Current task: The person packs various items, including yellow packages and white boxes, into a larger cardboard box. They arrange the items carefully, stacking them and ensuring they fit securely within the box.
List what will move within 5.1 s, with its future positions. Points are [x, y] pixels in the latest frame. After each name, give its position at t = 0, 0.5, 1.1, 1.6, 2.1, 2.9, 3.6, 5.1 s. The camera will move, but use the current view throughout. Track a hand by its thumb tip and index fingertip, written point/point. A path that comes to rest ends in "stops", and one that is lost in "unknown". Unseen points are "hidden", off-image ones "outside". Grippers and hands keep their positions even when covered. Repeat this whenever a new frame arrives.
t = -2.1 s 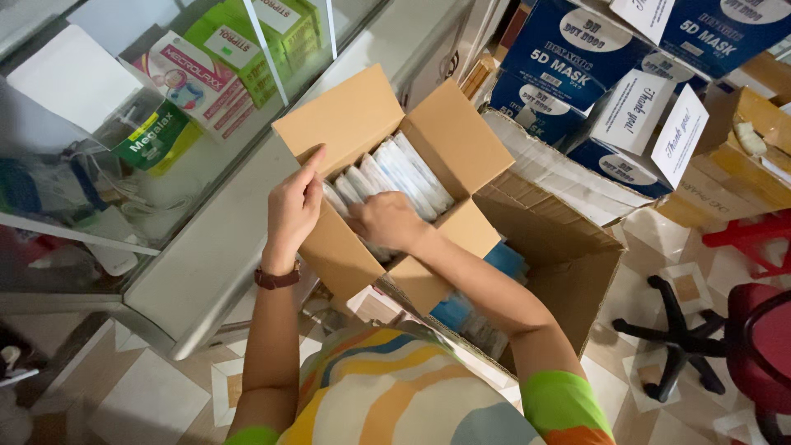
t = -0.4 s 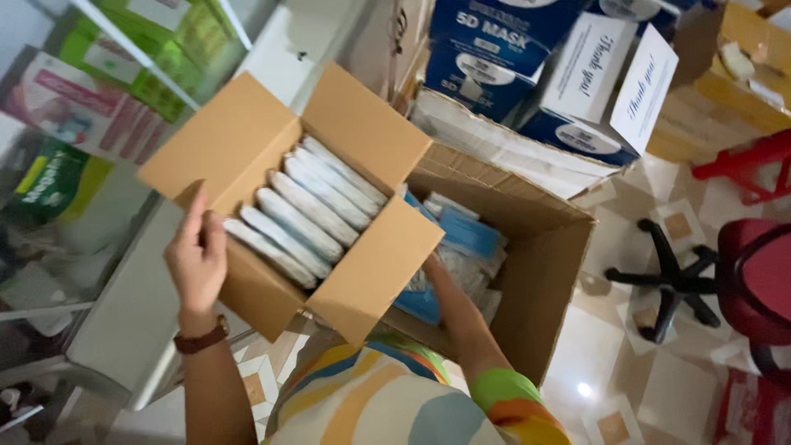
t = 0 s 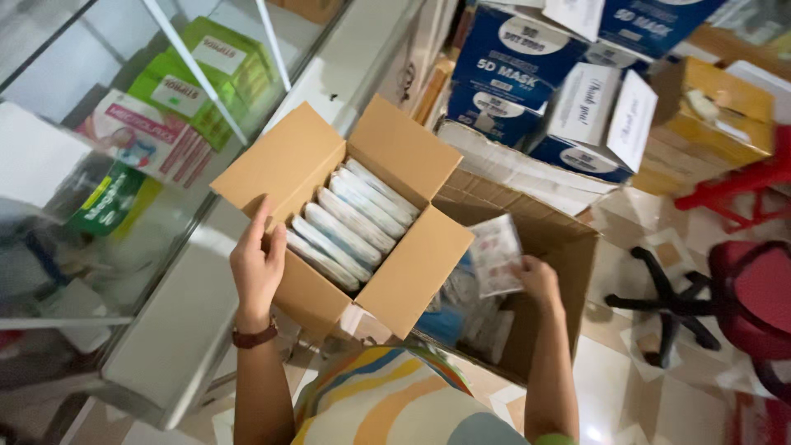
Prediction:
blue and white 5D mask box with brown inner flaps: [347, 225] [328, 225] [319, 228] [324, 223] [309, 206] [343, 215] [337, 221] [334, 236]
white mask pack with pink print: [496, 255] [487, 170] [348, 204] [337, 196] [353, 196] stops
white mask pack with green print: hidden hidden hidden hidden hidden hidden [543, 233] [326, 248]
left hand: [279, 226]/[265, 201] [270, 228]/[249, 197] [266, 232]/[245, 201] [266, 230]/[247, 199] [244, 219]/[231, 193] [272, 226]/[259, 197] [268, 232]/[253, 199] [226, 253]/[252, 216]
right hand: [508, 264]/[517, 264] [506, 209]/[520, 172] [379, 203]/[374, 179] [343, 244]/[336, 189] [468, 204]/[463, 202] [366, 249]/[367, 241] [566, 243]/[574, 231] [367, 246]/[341, 222]

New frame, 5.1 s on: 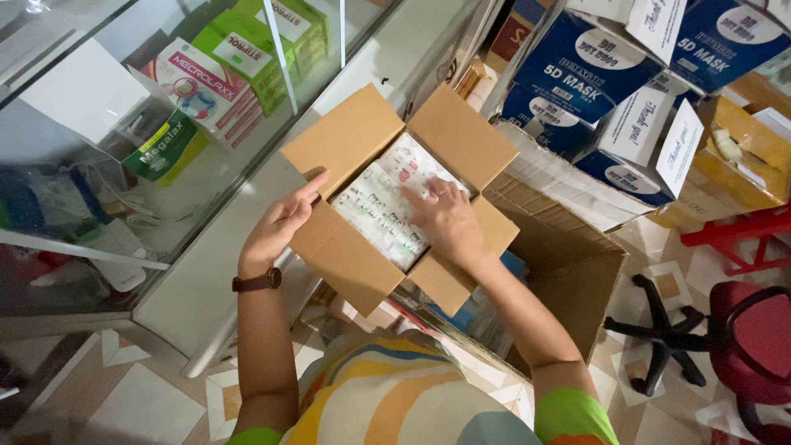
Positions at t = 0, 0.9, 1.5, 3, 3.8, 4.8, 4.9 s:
blue and white 5D mask box with brown inner flaps: [398, 204] [390, 206] [404, 220] [697, 204] [701, 110] stops
left hand: [305, 202]/[322, 176] [315, 208]/[292, 159] [326, 216]/[340, 200] [616, 204]/[632, 156] [637, 80]/[625, 66] [569, 36]/[558, 32] [556, 51]/[541, 47]
right hand: [421, 220]/[402, 194] [485, 192]/[477, 182] [505, 248]/[515, 228] [609, 264]/[664, 246] [698, 148]/[717, 124] [697, 148]/[725, 133] [698, 145]/[725, 131]

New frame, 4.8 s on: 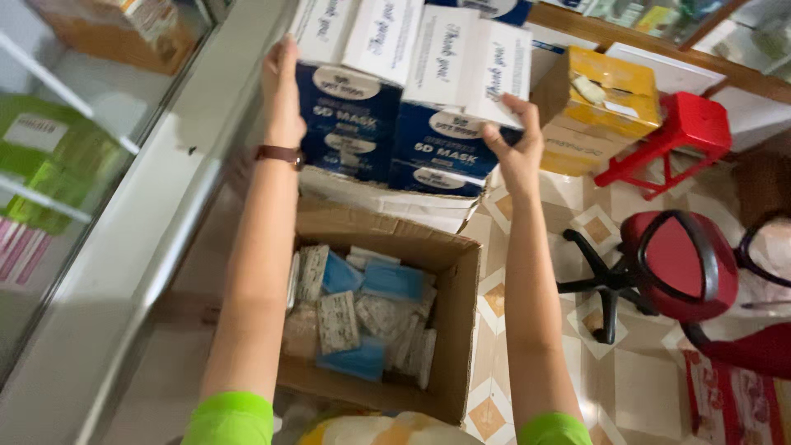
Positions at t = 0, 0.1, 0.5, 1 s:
blue and white 5D mask box with brown inner flaps: [461, 93] [461, 88] [457, 105] [445, 134]
left hand: [287, 43]/[290, 37] [287, 64]/[286, 60] [301, 123]/[307, 114] [282, 230]/[297, 203]
right hand: [481, 127]/[502, 100] [481, 124]/[502, 98] [481, 123]/[510, 100] [439, 226]/[476, 188]

